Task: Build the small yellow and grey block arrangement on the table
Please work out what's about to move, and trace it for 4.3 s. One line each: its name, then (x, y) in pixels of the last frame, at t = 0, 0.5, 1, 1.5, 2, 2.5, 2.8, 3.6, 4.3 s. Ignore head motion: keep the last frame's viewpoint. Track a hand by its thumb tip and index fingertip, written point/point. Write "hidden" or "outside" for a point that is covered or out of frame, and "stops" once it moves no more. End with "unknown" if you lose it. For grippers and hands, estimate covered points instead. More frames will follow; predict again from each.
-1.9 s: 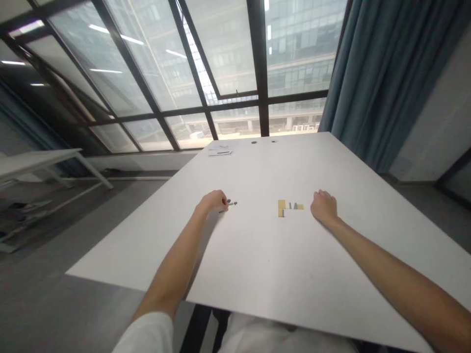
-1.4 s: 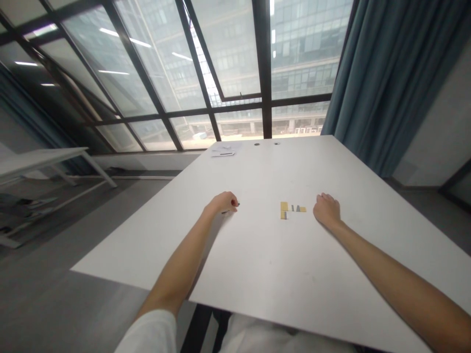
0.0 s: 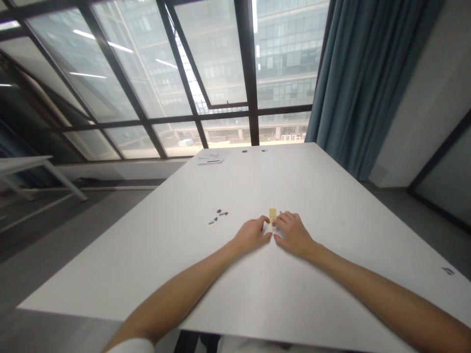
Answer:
right hand: (277, 233)/(274, 227) (273, 233)/(272, 226) (275, 232)/(273, 226) (275, 232)/(272, 225) (275, 232)/(272, 225) (275, 232)/(272, 225) (274, 233)/(273, 226) (275, 239)/(279, 242) (275, 235)/(278, 241)

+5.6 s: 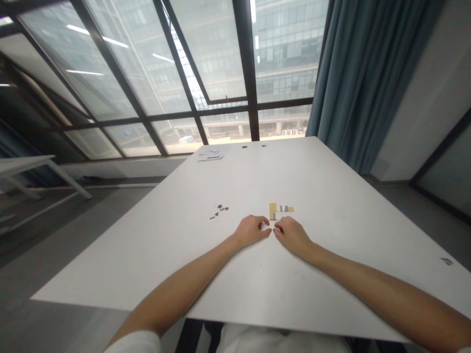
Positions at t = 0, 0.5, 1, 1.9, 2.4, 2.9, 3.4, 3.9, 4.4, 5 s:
small white block: hidden hidden hidden hidden hidden hidden hidden (233, 214) (255, 214) (268, 225)
left hand: (269, 230)/(268, 226) (265, 221)/(264, 223) (254, 216)/(259, 207) (254, 216)/(258, 213) (233, 212)/(234, 211) (213, 221)/(216, 218) (230, 216)/(227, 214) (232, 219)/(231, 215) (254, 219)/(253, 211) (267, 231)/(268, 221)
right hand: (277, 228)/(278, 233) (275, 224)/(279, 232) (298, 205)/(291, 197) (307, 210)/(302, 207) (306, 209)/(302, 205) (306, 210)/(303, 206) (305, 209)/(302, 206) (305, 209)/(302, 205) (295, 206)/(294, 198) (273, 230)/(271, 221)

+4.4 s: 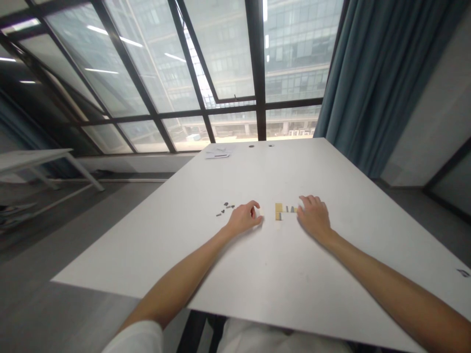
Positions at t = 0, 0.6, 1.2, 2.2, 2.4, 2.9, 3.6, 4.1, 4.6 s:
small white block: (260, 213) (273, 225) stops
left hand: (259, 218)/(259, 210) (272, 231)/(273, 221) (273, 233)/(274, 222) (272, 232)/(271, 226) (271, 232)/(271, 227) (272, 232)/(272, 225) (272, 232)/(272, 225) (271, 232)/(272, 225) (270, 229)/(271, 226)
right hand: (301, 207)/(300, 199) (278, 230)/(276, 221) (279, 230)/(277, 224) (286, 230)/(285, 226) (286, 230)/(284, 226) (285, 229)/(287, 228) (285, 230)/(286, 228) (284, 229)/(286, 229) (293, 216)/(288, 218)

